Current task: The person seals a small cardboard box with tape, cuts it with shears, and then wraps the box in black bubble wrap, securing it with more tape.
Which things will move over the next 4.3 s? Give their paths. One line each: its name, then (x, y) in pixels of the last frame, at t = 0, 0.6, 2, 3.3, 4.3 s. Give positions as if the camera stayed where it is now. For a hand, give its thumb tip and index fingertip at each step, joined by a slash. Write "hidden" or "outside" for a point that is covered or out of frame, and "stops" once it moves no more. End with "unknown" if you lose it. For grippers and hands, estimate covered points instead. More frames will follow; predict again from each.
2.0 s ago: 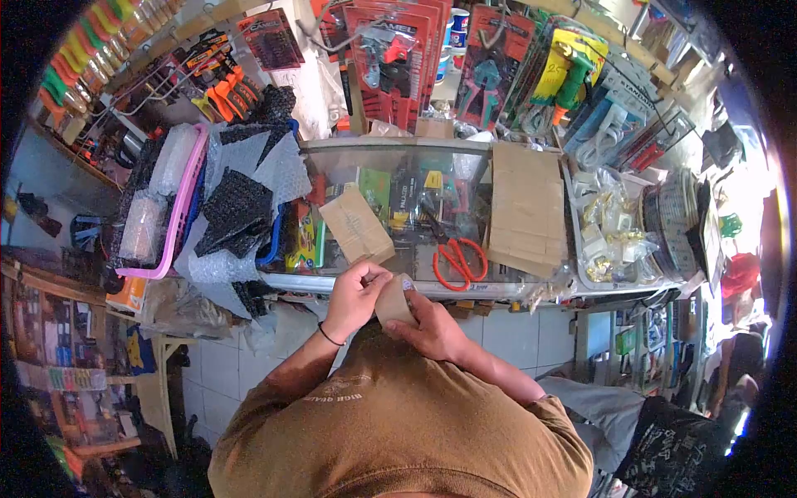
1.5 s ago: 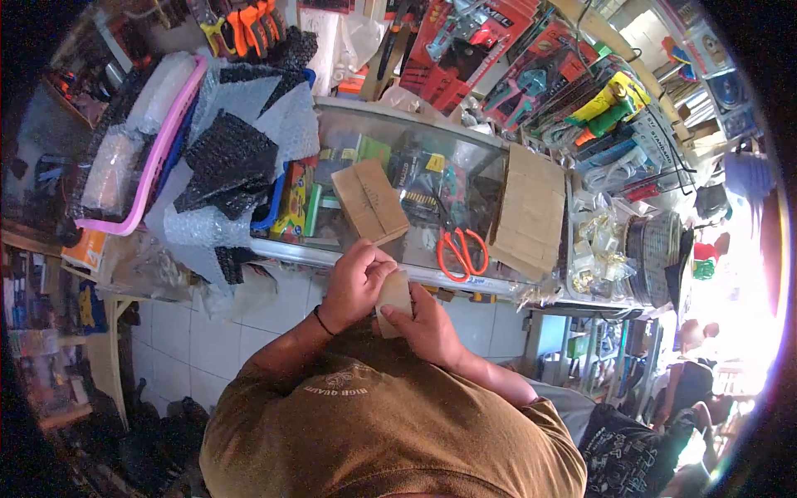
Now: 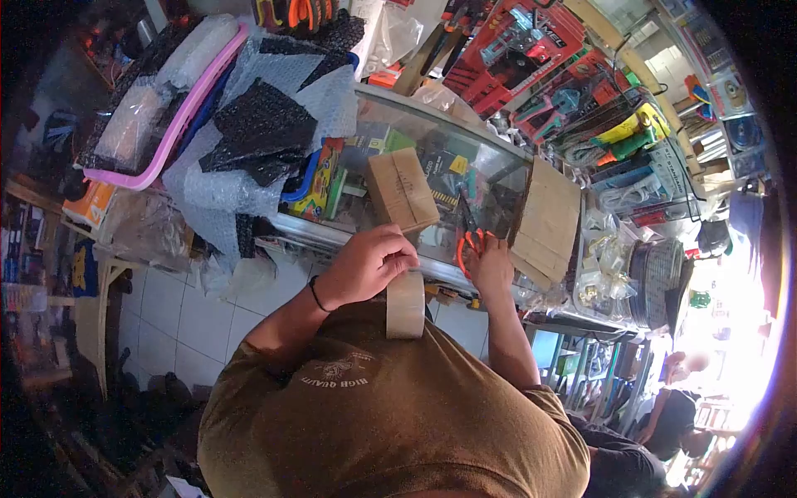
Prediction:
roll of packing tape: (405, 306) (408, 313) (414, 318) (415, 324) (410, 315)
orange-handled shears: (471, 234) (497, 276) (484, 296) (483, 297) (481, 247)
left hand: (413, 261)/(409, 259) (420, 269)/(417, 267) (430, 276)/(425, 271) (429, 281)/(427, 276) (399, 236)/(416, 249)
right hand: (470, 253)/(486, 241) (489, 302)/(490, 283) (486, 329)/(495, 301) (488, 322)/(492, 301) (475, 261)/(485, 253)

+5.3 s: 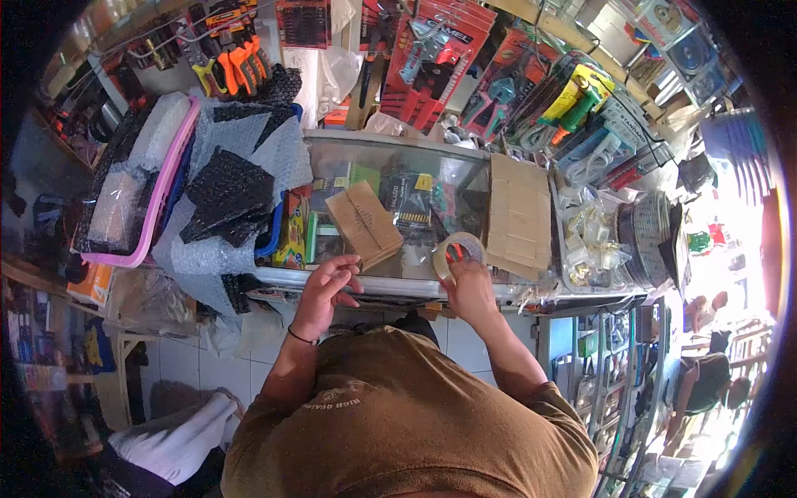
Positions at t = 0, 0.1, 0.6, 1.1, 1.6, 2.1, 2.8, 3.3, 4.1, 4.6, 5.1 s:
small cardboard box: (364, 224) (364, 224) (364, 224) (364, 224) (378, 226) (358, 247) (356, 254) stops
piece of clear tape: (354, 268) (354, 269) (373, 288) (388, 314) (401, 317) (402, 304) (391, 258) (387, 254) (395, 275) (390, 266) (388, 254)
left hand: (345, 271)/(354, 258) (346, 276)/(355, 260) (367, 301)/(375, 277) (363, 284)/(364, 261) (347, 251)/(387, 216) (352, 274)/(372, 223) (358, 284)/(378, 242) (366, 283)/(380, 243) (377, 281)/(386, 236) (376, 280)/(385, 238) (377, 280)/(372, 230)
right hand: (450, 280)/(453, 269) (449, 279)/(451, 266) (385, 285)/(387, 282) (397, 311)/(403, 303) (414, 300)/(411, 302) (413, 288)/(410, 290) (393, 248)/(392, 252) (393, 245)/(390, 252) (406, 261)/(402, 266) (399, 253)/(400, 257) (393, 247)/(394, 252)

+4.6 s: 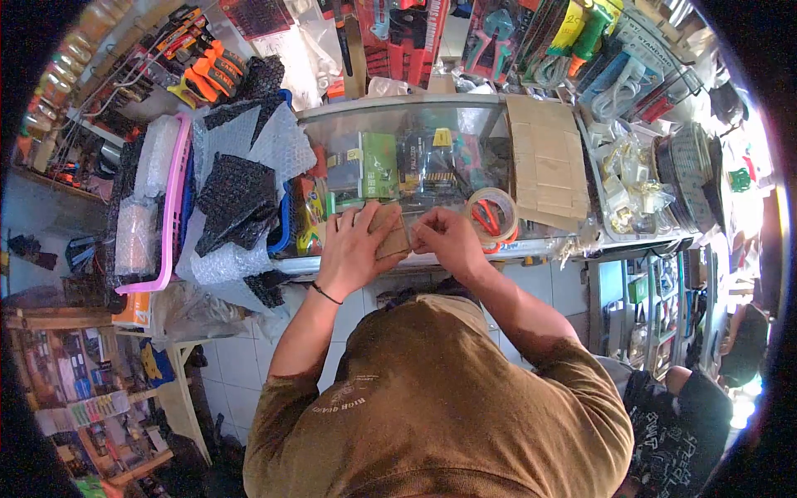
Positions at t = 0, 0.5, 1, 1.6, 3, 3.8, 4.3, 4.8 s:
piece of clear tape: (410, 239) (406, 226) (409, 222) (407, 221) (413, 227) (405, 225) stops
left hand: (397, 256)/(398, 211) (399, 256)/(383, 203) stops
right hand: (417, 224)/(419, 227) (409, 218)/(413, 223) (410, 212)/(411, 212) (407, 212)/(409, 213) (420, 209)/(419, 212) (407, 219)/(413, 218) stops

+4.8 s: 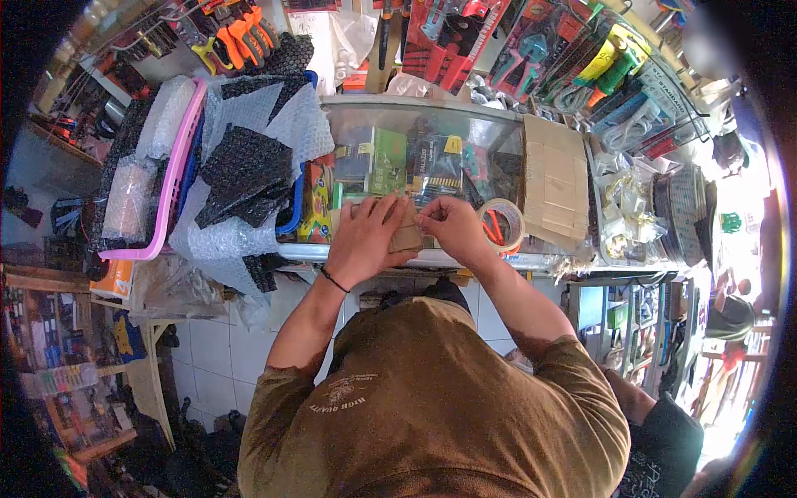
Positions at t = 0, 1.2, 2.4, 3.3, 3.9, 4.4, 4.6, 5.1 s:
small cardboard box: (387, 228) (389, 227) (403, 227) (408, 224) (408, 223) (377, 216) (368, 187) (411, 198)
left hand: (409, 254)/(403, 199) (407, 254)/(403, 201) (408, 255)/(412, 202) (404, 257)/(408, 200) (408, 235)/(402, 198) (361, 255)/(348, 203) (330, 209)/(340, 193) (375, 224)/(377, 206)
right hand: (418, 218)/(424, 219) (413, 211)/(424, 215) (419, 215)/(419, 224) (417, 226)/(416, 231) (406, 228)/(410, 227) (447, 218)/(436, 231) (453, 216)/(440, 228) (416, 219)/(431, 183)

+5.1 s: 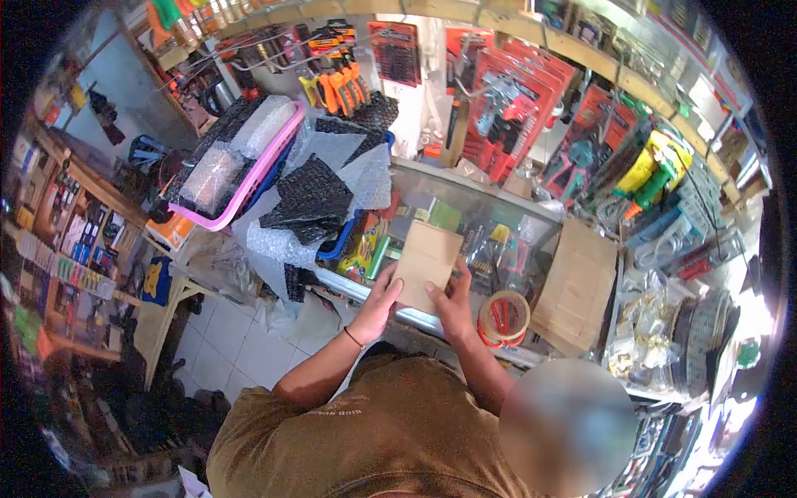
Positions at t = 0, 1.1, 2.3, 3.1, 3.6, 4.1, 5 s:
small cardboard box: (427, 265) (443, 219) stops
black bubble wrap sheet: (310, 202) (310, 202) (282, 236) (295, 271) (315, 277) (366, 294) (370, 288)
left hand: (394, 277)/(404, 264) (263, 269)/(264, 262) (230, 254)/(224, 250) (233, 279)/(230, 283) (239, 284)/(233, 277) (274, 316)/(275, 306) (294, 249)/(295, 248)
right hand: (429, 285)/(456, 259) (413, 251)/(436, 221) (400, 304)/(405, 284) (355, 279)/(329, 265) (382, 258)/(376, 243) (443, 263)/(440, 264) (450, 325)/(458, 323)

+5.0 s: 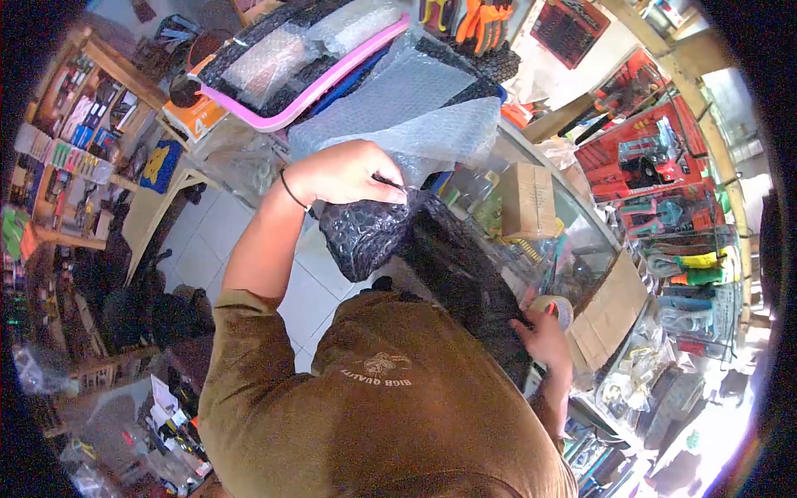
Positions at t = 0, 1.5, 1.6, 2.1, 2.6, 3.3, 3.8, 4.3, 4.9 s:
small cardboard box: (529, 202) (529, 202) (529, 202) (529, 202) (529, 202) (529, 202) (527, 192) (505, 231) (496, 231)
black bubble wrap sheet: (448, 255) (479, 208) (495, 232) (504, 262) (479, 271) (484, 259) (489, 260) (478, 272) (475, 277)
left hand: (402, 200)/(396, 195) (432, 69)/(454, 56) (493, 153)/(529, 151) (490, 261)/(488, 197) (476, 250)/(470, 251) (483, 296)/(490, 269) (484, 294)/(494, 268) (484, 294)/(487, 267) (476, 300)/(480, 276)
right hand: (515, 319)/(519, 317) (483, 315)/(497, 296) (498, 297)/(529, 266) (521, 284)/(509, 276) (512, 273)/(497, 275) (511, 257)/(514, 261) (517, 223)/(551, 201) (513, 271)/(534, 228) (509, 273)/(525, 229)

